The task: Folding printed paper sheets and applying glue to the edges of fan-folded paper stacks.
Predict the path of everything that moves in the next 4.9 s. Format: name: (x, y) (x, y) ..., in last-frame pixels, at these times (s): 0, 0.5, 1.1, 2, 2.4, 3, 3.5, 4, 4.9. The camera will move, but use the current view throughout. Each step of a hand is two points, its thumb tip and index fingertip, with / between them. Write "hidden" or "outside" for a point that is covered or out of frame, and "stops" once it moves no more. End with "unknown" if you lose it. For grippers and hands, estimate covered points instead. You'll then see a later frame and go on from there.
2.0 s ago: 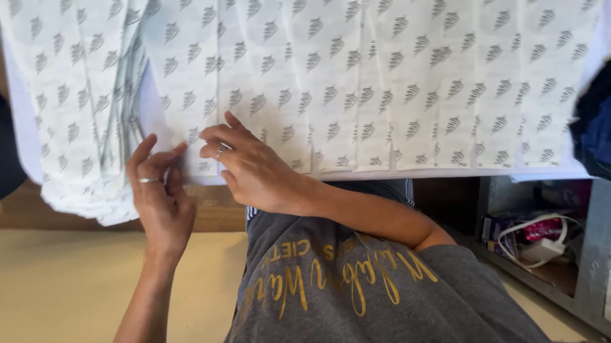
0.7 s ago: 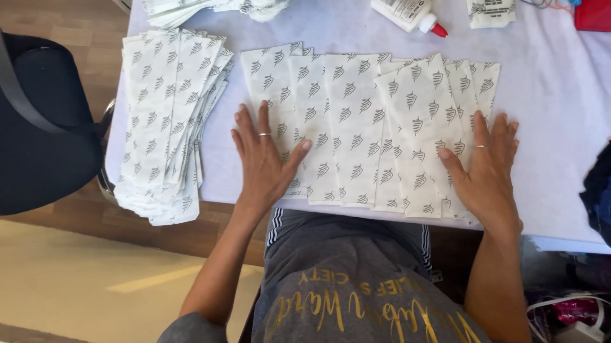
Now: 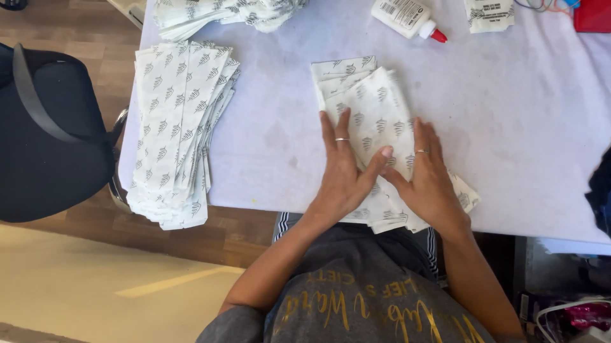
bundle of folded printed paper sleeves: (377, 143) (381, 147) (387, 135) (387, 135) (387, 135) (387, 135) (383, 141) (369, 141) (361, 139)
stack of round dark blue fabric pieces: (600, 191) (600, 191) outside outside outside outside stops
left hand: (394, 148)/(348, 108) (483, 163)/(462, 108) outside (610, 188)/outside (610, 192)/outside outside/(604, 147) (362, 145)/(328, 131) (371, 155)/(337, 130) (352, 156)/(332, 136)
right hand: (378, 172)/(417, 123) outside outside outside outside outside (420, 175)/(461, 142) (395, 169)/(430, 128) (366, 148)/(388, 113)

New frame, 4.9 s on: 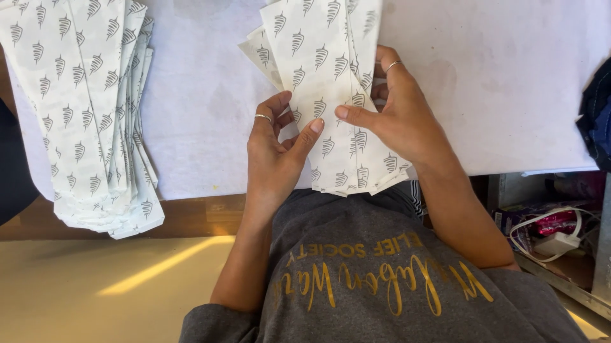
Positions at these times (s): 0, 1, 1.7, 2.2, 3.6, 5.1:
bundle of folded printed paper sleeves: (327, 93) (313, 87) (330, 85) (379, 101) (377, 103) (372, 112)
left hand: (318, 123)/(290, 96) (318, 110)/(306, 63) (329, 108)/(310, 79) (296, 114)/(261, 66) (333, 117)/(305, 77) (330, 121)/(304, 85)
right hand: (335, 109)/(356, 56) (364, 144)/(375, 105) (415, 168)/(482, 90) (435, 114)/(460, 97) (515, 94)/(537, 88) (495, 98)/(503, 99)

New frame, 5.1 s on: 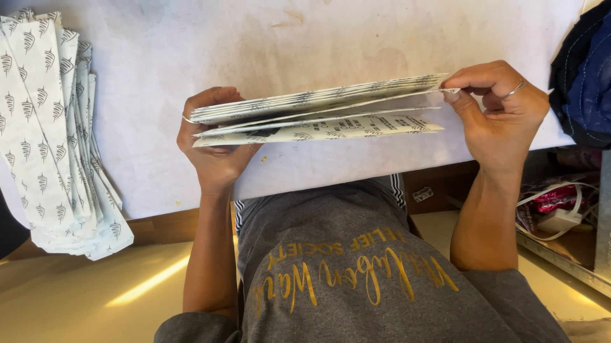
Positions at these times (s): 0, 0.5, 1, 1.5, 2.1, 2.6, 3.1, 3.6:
bundle of folded printed paper sleeves: (320, 110) (320, 108) (316, 106) (320, 106) (322, 98) (321, 123) (310, 199) (266, 236)
left hand: (265, 128)/(229, 95) (266, 126)/(231, 95) (262, 122)/(228, 94) (265, 123)/(228, 94) (266, 118)/(238, 98) (261, 130)/(236, 113) (303, 271)/(228, 202) (409, 326)/(377, 331)
right hand: (443, 82)/(450, 83) (443, 69)/(447, 68) (464, 88)/(457, 69) (449, 93)/(457, 94) (409, 121)/(458, 55) (414, 116)/(423, 110) (421, 217)/(435, 196) (410, 298)/(440, 302)

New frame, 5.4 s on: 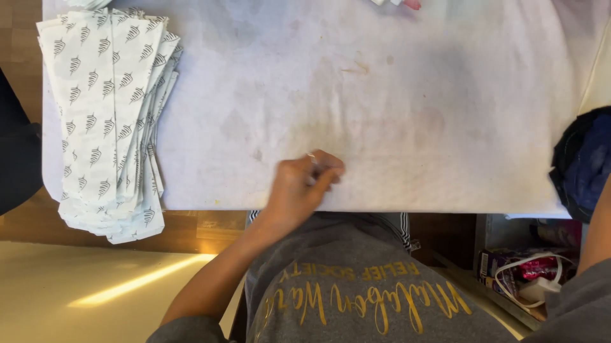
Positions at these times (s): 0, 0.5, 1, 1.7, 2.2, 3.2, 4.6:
large pile of leaf-print paper sleeves: (110, 124) (122, 125) (150, 128) stops
leaf-print paper sleeve: hidden hidden hidden (429, 110) (441, 127) (449, 131) (531, 134)
leaf-print paper sleeve: hidden hidden hidden (345, 112) (345, 121) (345, 121) (426, 134)
left hand: (340, 173)/(341, 168) (89, 147)/(58, 142) (246, 147)/(201, 118) (333, 160)/(328, 137) (417, 207)/(421, 190) (412, 194)/(420, 195) (365, 167)/(351, 138)

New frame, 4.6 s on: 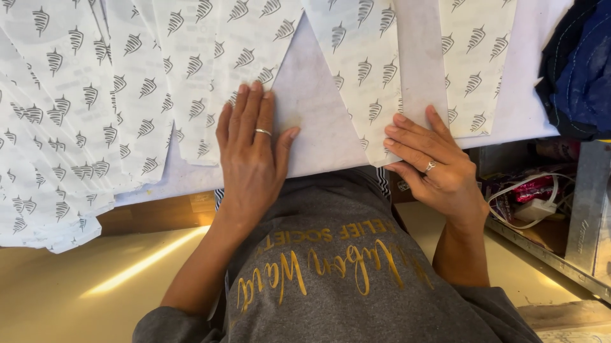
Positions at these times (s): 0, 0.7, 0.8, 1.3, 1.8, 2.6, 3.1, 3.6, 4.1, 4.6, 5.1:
leaf-print paper sleeve: (475, 52) (475, 52) (475, 52) (475, 52) (475, 52) (487, 50) (511, 55) (510, 56) (516, 55) (513, 53) (508, 53)
leaf-print paper sleeve: (365, 69) (489, 83) (482, 73) (352, 65) (360, 67) (363, 64) (444, 57) stops
leaf-print paper sleeve: (250, 52) (227, 43) (227, 43) (219, 66) (219, 66) (219, 66) (219, 66) (219, 66) (219, 66) (230, 39) (363, 52)
left hand: (294, 126)/(269, 93) (241, 99)/(224, 67) (247, 98)/(225, 64) (358, 169)/(360, 156) (368, 164)/(363, 156) (353, 149)/(370, 117) (429, 133)/(445, 106) (431, 136)/(445, 108) (434, 133)/(447, 108) (230, 123)/(253, 72) (329, 115)/(337, 81)
right hand: (383, 163)/(386, 145) (609, 139)/(608, 125) (604, 140)/(606, 127) (371, 166)/(382, 139) (373, 160)/(373, 155) (438, 135)/(436, 131) (486, 121)/(491, 111) (479, 122)/(491, 103) (480, 118)/(488, 96) (482, 124)/(495, 102) (361, 155)/(359, 132)

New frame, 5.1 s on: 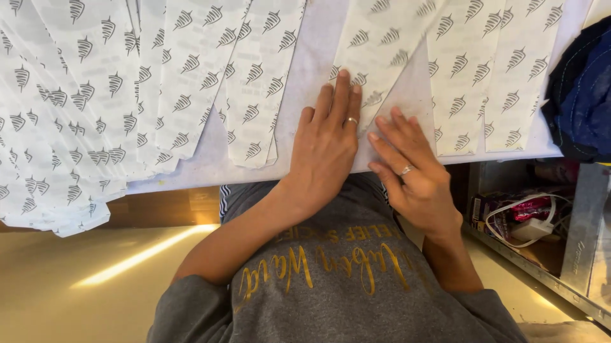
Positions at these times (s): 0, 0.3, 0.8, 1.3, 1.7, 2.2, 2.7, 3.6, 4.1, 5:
leaf-print paper sleeve: (380, 62) (359, 69) (359, 78) (360, 79) (357, 75) (410, 71) (411, 72) (416, 71) stops
leaf-print paper sleeve: (263, 76) (263, 76) (263, 76) (263, 76) (263, 76) (263, 76) (263, 76) (360, 64) (364, 71) (364, 79)
left hand: (344, 118)/(355, 87) (368, 102)/(358, 71) (361, 170)/(360, 153) (361, 161)/(356, 155) (350, 159)/(362, 131) (419, 140)/(418, 108) (437, 148)/(424, 107) (406, 127)/(368, 76) (385, 140)/(378, 97) (360, 157)/(359, 160)
right hand: (374, 159)/(374, 136) (364, 166)/(371, 141) (366, 168)/(366, 156) (367, 157)/(374, 156) (394, 155)/(391, 151) (448, 148)/(455, 134) (448, 148)/(456, 133) (402, 158)/(404, 139) (404, 158)/(406, 138) (374, 155)/(378, 157)

